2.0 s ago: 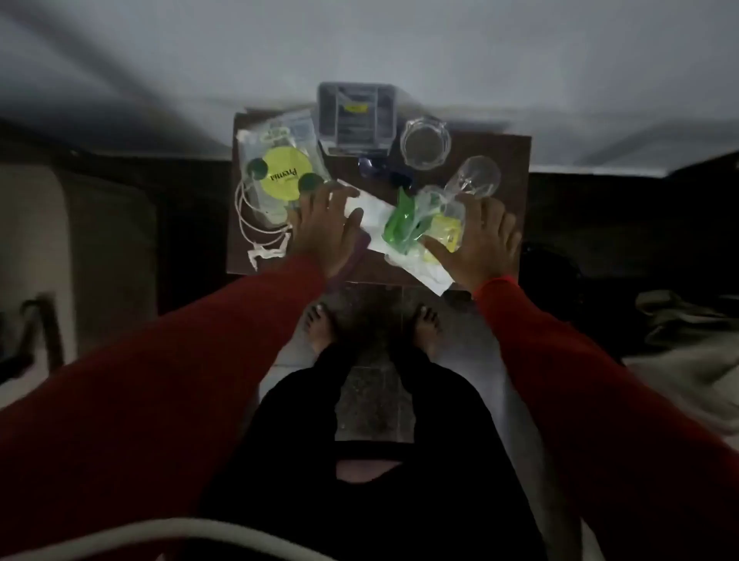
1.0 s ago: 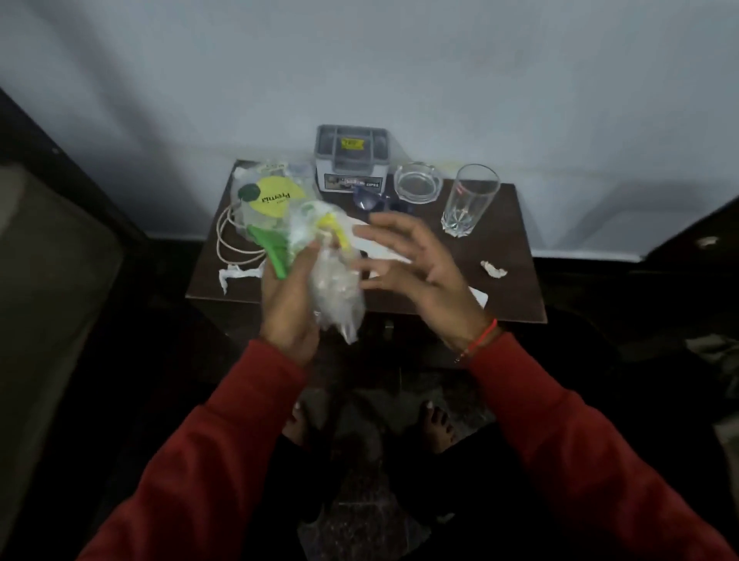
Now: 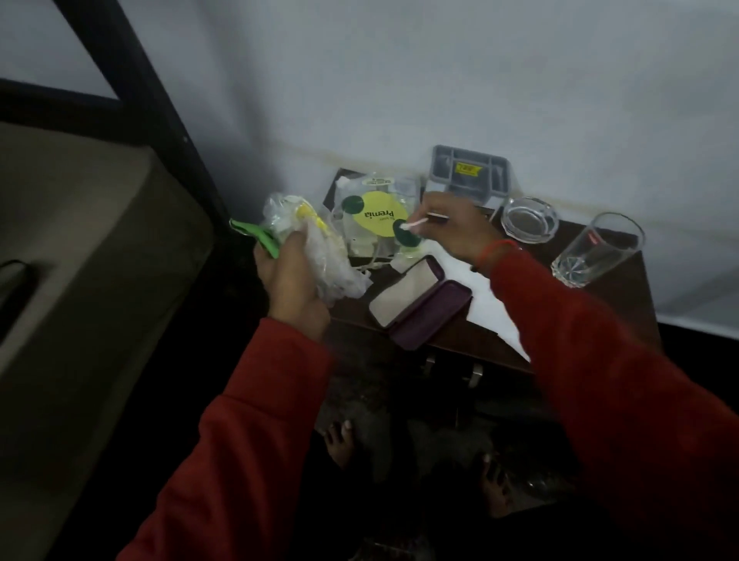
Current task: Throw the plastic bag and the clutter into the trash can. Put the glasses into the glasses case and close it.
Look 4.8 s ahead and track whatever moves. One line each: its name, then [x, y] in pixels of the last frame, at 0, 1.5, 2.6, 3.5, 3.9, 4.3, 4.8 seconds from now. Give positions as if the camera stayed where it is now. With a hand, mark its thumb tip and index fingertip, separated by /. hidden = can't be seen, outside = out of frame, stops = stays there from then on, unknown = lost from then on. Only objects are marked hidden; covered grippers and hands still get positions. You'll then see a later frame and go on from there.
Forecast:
crumpled clear plastic with green wrapper: [303, 241] [573, 312] hidden hidden hidden hidden hidden
clear plastic bag with yellow label: [379, 214] [607, 297] [608, 421] [638, 427] [662, 433] stops
purple glasses case: [420, 303] [420, 303] [420, 303] [420, 303] [420, 303] [431, 306] [438, 258]
left hand: [310, 226]/[292, 222] [617, 304]/[647, 311] [592, 303]/[595, 326] [409, 248]/[414, 253] [399, 279]/[402, 268] [417, 281]/[416, 278] [413, 250]/[423, 245]
right hand: [410, 231]/[413, 228] [587, 328]/[617, 240] [593, 451]/[634, 427] [617, 253]/[616, 251] [491, 289]/[489, 286] [515, 243]/[514, 229] [499, 246]/[501, 232]

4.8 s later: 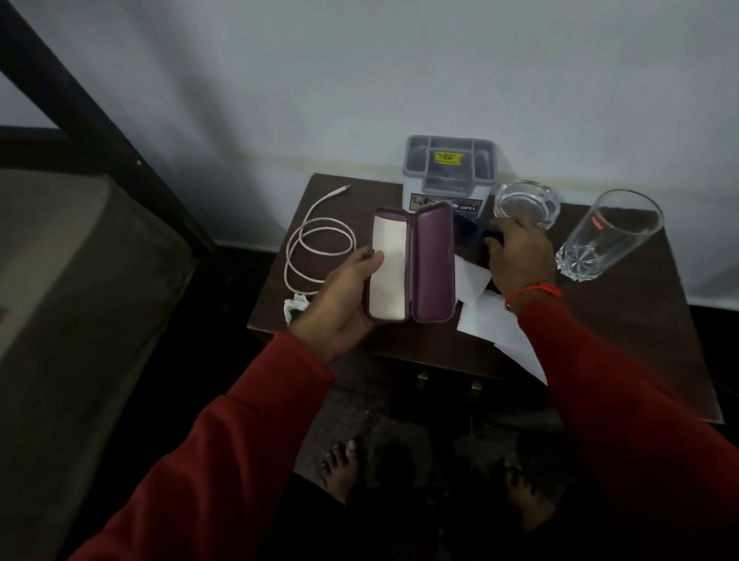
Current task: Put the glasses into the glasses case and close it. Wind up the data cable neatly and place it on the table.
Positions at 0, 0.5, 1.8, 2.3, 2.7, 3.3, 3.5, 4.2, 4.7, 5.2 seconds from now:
blue glasses: [470, 229] [439, 208] [402, 241] hidden hidden hidden hidden hidden hidden hidden
purple glasses case: [412, 264] [415, 254] [418, 233] [395, 242] [394, 240] [465, 217] [462, 222] [441, 229] [451, 230] [451, 230]
white data cable: [321, 248] [321, 248] [321, 248] [321, 248] [321, 248] [321, 248] [321, 248] [321, 248] [337, 229] [339, 231]
white tissue sheet: [470, 278] [470, 278] [470, 278] [470, 278] [470, 278] [470, 278] [448, 269] [451, 293] [471, 297] [471, 297]
white tissue sheet: [392, 261] [392, 261] [392, 261] [392, 261] [392, 261] [392, 261] [396, 269] [410, 296] [413, 303] [415, 311]
left hand: [384, 257]/[398, 250] [406, 254]/[406, 239] [390, 240]/[408, 231] [398, 231]/[405, 229] [398, 241]/[402, 235] [415, 260]/[413, 244] [465, 332]/[464, 286] [460, 340]/[462, 317] [314, 244]/[329, 233] [300, 232]/[311, 218]
right hand: [491, 240]/[493, 224] [451, 229]/[448, 218] [462, 203]/[437, 219] [399, 268]/[408, 237] [386, 281]/[417, 226] [480, 244]/[493, 209] [478, 247]/[488, 213] [445, 233]/[447, 207] [352, 275]/[322, 256] [368, 243]/[352, 227]

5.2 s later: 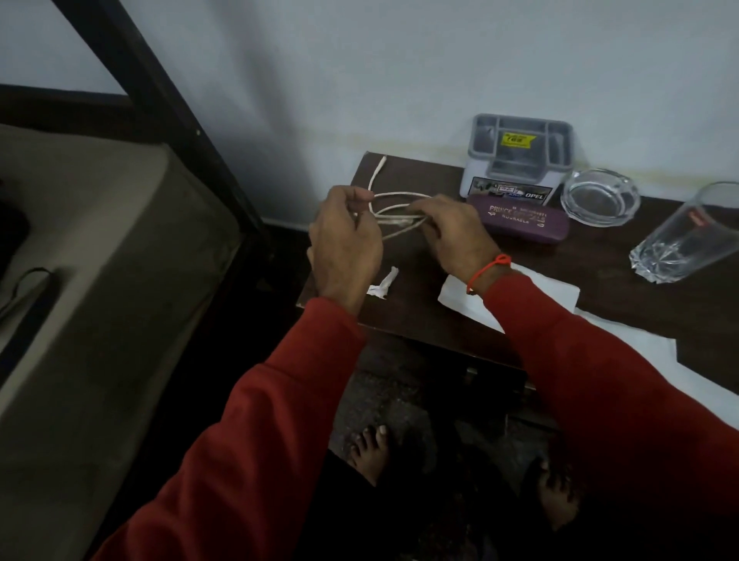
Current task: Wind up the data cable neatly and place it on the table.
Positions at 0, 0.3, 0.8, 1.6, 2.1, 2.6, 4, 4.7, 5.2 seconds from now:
white data cable: [393, 214] [394, 217] [396, 215] [398, 200] [419, 120] hidden hidden hidden hidden
twisted white tissue scrap: [382, 285] [392, 269] [394, 301] [387, 260] hidden hidden hidden hidden hidden
left hand: [364, 211]/[377, 197] [397, 277]/[374, 258] [396, 261]/[402, 260] [373, 262]/[391, 251] [397, 173]/[381, 178] unknown
right hand: [426, 227]/[410, 210] [429, 239]/[409, 223] [419, 253]/[399, 220] [415, 206]/[412, 208] [510, 49]/[484, 44] unknown

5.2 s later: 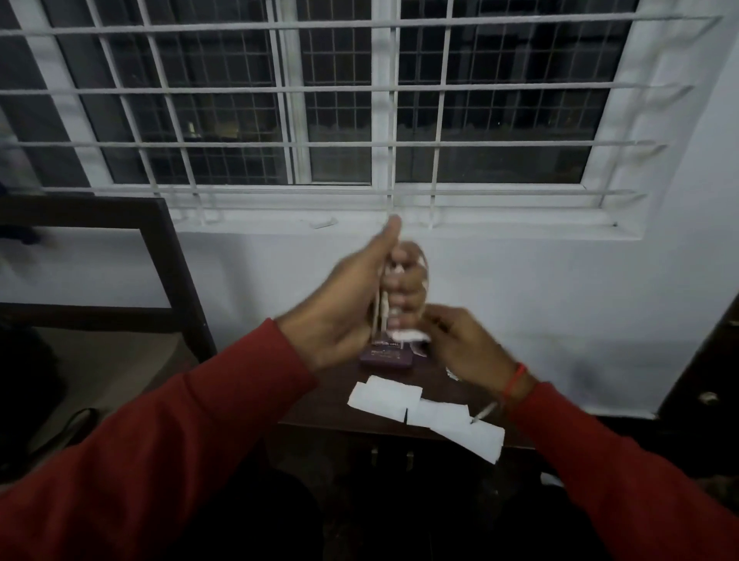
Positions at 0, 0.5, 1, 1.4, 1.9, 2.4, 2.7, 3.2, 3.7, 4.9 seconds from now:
white data cable: [400, 295] [407, 385] [387, 385] [371, 428] [361, 433] [370, 433] [378, 434] [361, 411] [367, 408] [398, 426]
twisted white tissue scrap: [405, 335] [389, 384] [376, 422] [367, 458] [363, 461] [354, 461] [349, 460] [341, 459] hidden [364, 482]
left hand: [397, 215]/[397, 265] [426, 310]/[410, 390] [370, 317]/[370, 384] [370, 383]/[358, 428] [356, 394]/[352, 424] [364, 393]/[380, 417] [373, 400]/[382, 414] [352, 392]/[362, 396] [361, 399]/[367, 404] [379, 404]/[395, 419]
right hand: [407, 318]/[391, 331] [416, 348]/[415, 330] [401, 354]/[381, 366] [376, 402]/[371, 413] [366, 409]/[367, 424] [375, 403]/[377, 418] [382, 403]/[383, 420] [379, 415]/[367, 420] [363, 437]/[362, 433] [402, 392]/[406, 394]

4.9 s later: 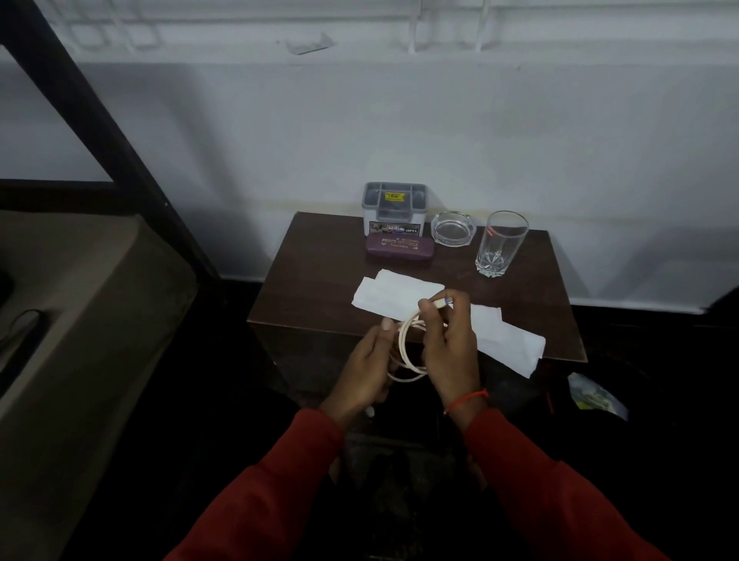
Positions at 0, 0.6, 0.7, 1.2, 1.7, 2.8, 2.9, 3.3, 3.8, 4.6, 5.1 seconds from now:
white data cable: [416, 345] [421, 336] [423, 335] [412, 343] [422, 342] [407, 334] [402, 333] [390, 333] [393, 330] [432, 307] [409, 327]
twisted white tissue scrap: [369, 409] [354, 390] [357, 393] hidden hidden [363, 381] [361, 383] hidden hidden hidden [364, 352]
left hand: [391, 317]/[411, 332] [382, 312]/[390, 338] [388, 308]/[391, 344] [401, 327]/[405, 345] [405, 328]/[412, 340] [382, 300]/[398, 322] [380, 301]/[396, 319] [382, 308]/[382, 315] [388, 308]/[384, 303] [372, 305]/[386, 309] [366, 290]/[402, 319]
right hand: [424, 302]/[429, 304] [445, 290]/[447, 293] [450, 289]/[454, 293] [414, 305]/[420, 308] [448, 294]/[439, 297] [425, 319]/[415, 314] [412, 329]/[404, 321] [417, 313]/[395, 326] [409, 328]/[403, 298] [459, 292]/[446, 297] [430, 310]/[414, 298]

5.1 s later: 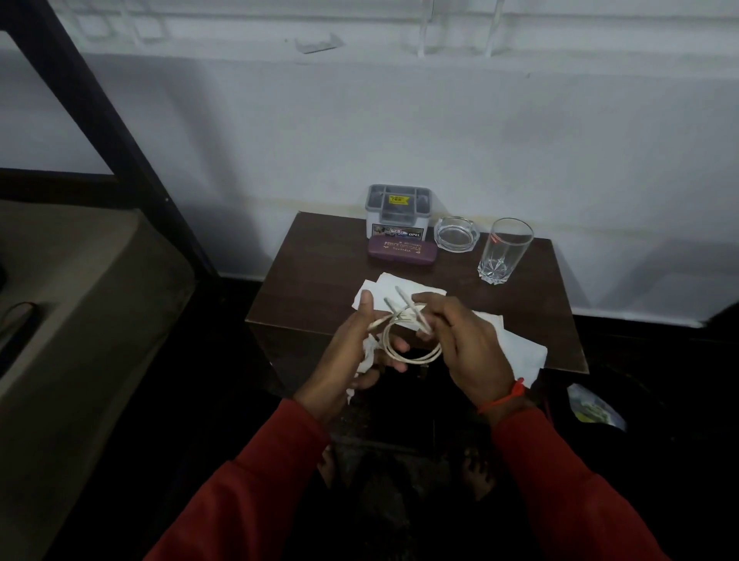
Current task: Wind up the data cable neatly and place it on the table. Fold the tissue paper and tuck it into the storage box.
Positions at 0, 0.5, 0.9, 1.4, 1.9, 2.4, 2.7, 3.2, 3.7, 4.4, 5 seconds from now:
white data cable: [411, 333] [412, 333] [420, 337] [399, 329] [383, 294] [331, 222] [336, 220] [339, 215] stops
twisted white tissue scrap: [365, 357] [346, 394] hidden hidden hidden hidden hidden hidden hidden hidden hidden
white tissue sheet: [410, 289] [410, 289] [410, 289] [410, 289] [410, 289] [410, 289] [410, 289] [410, 289] [418, 293] [409, 302] [421, 262]
white tissue sheet: [371, 295] [371, 295] [371, 295] [371, 295] [371, 295] [371, 295] [371, 295] [371, 295] [404, 313] [399, 317] [406, 324]
long overlapping white tissues: [512, 348] [512, 348] [512, 348] [512, 348] [512, 348] [512, 348] [512, 348] [512, 348] [469, 332] [471, 320] [481, 295]
left hand: [369, 294]/[404, 324] [389, 333]/[398, 318] [400, 330]/[405, 314] [385, 315]/[391, 315] [368, 283]/[368, 288] [319, 219]/[325, 234] [334, 214]/[319, 226] [346, 228]/[332, 234] [413, 327]/[402, 279] [406, 325]/[413, 307] [408, 269]/[402, 280]
right hand: [434, 317]/[418, 304] [430, 312]/[428, 307] [457, 289]/[439, 309] [417, 312]/[423, 291] [418, 288]/[413, 277] [427, 271]/[413, 272] [430, 263]/[417, 264] [450, 278]/[449, 270] [463, 362]/[474, 311] [478, 323]/[469, 317] [490, 277]/[481, 277]

